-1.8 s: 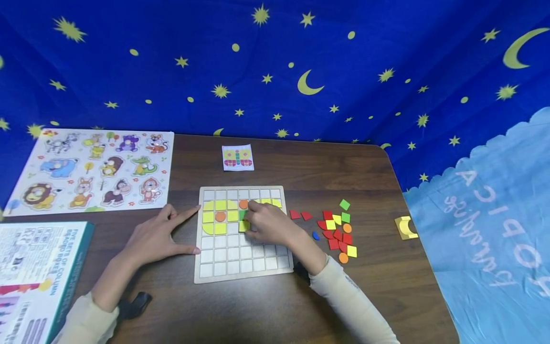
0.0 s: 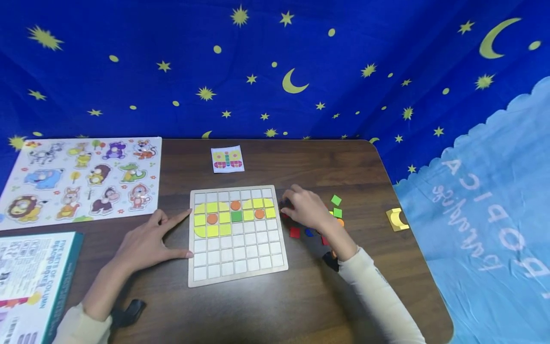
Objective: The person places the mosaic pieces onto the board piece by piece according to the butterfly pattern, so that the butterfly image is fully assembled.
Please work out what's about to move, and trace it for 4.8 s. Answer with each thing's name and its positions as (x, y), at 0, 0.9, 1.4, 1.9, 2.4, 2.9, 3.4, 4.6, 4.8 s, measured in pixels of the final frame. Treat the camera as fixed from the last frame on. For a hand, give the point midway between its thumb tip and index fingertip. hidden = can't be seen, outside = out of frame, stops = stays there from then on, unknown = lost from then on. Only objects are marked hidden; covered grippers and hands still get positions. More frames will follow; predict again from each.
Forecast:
green square tile: (336, 200) (337, 200) (328, 200) (293, 206) (266, 217) (245, 227) (237, 228) stops
right hand: (280, 206) (335, 201) (326, 203) (292, 208) (262, 218) (242, 228) (234, 230) (299, 218) (315, 221)

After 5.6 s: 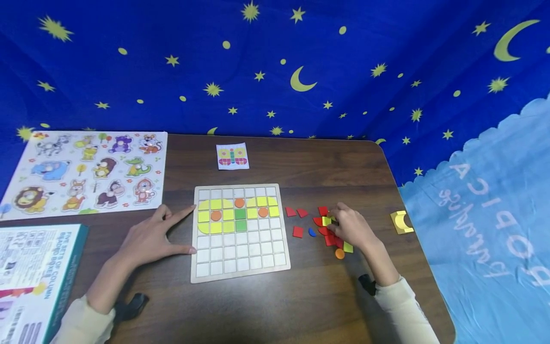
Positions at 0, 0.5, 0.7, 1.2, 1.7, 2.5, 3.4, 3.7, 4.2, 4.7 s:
yellow square tile: (327, 221) (326, 218) (321, 218) (287, 221) (262, 226) (252, 224) stops
right hand: (327, 224) (326, 222) (321, 221) (286, 223) (260, 226) (252, 225) (334, 239) (346, 247) stops

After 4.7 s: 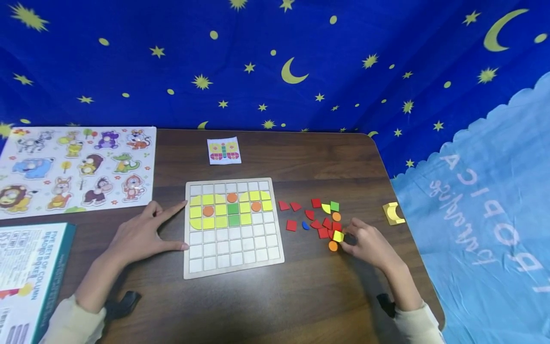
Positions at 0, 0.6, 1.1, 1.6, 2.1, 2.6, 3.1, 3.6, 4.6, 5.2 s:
yellow square tile: (338, 236) (297, 224) (268, 217) (259, 218) stops
yellow quarter-circle tile: (326, 207) (326, 207) (326, 207) (326, 207) (326, 207) (326, 207) (327, 207) (326, 208) (320, 207) (277, 215)
right hand: (340, 241) (299, 227) (269, 219) (260, 217) (259, 217) (306, 211) (328, 213) (325, 209) (315, 210) (272, 219)

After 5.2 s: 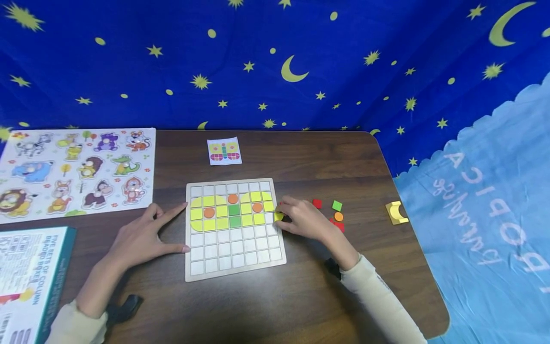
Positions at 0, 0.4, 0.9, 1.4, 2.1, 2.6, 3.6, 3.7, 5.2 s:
right hand: (274, 219) (266, 220) (265, 221) (285, 213) (314, 209) (300, 210) (294, 209) (294, 209) (299, 209)

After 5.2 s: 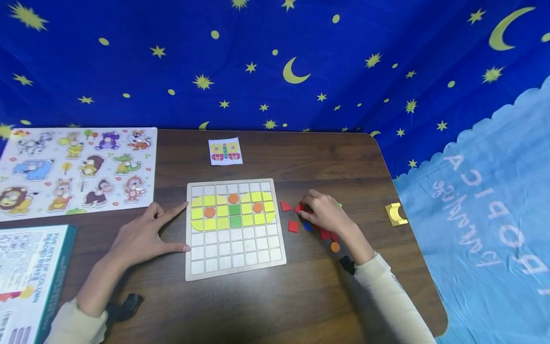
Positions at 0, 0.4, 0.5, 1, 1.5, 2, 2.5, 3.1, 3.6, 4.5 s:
red quarter-circle tile: (299, 208) (289, 209) (281, 211) (236, 226) (204, 239) (197, 240) stops
right hand: (299, 210) (290, 211) (280, 213) (236, 226) (204, 238) (198, 235) (196, 238) (241, 230) (288, 226) (290, 225)

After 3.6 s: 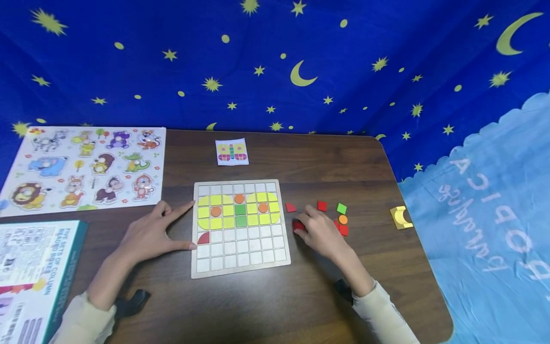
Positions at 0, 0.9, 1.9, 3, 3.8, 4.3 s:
red square tile: (297, 226) (297, 224) (241, 232) (214, 236) stops
right hand: (293, 227) (295, 226) (238, 235) (211, 234) (276, 215) (315, 207)

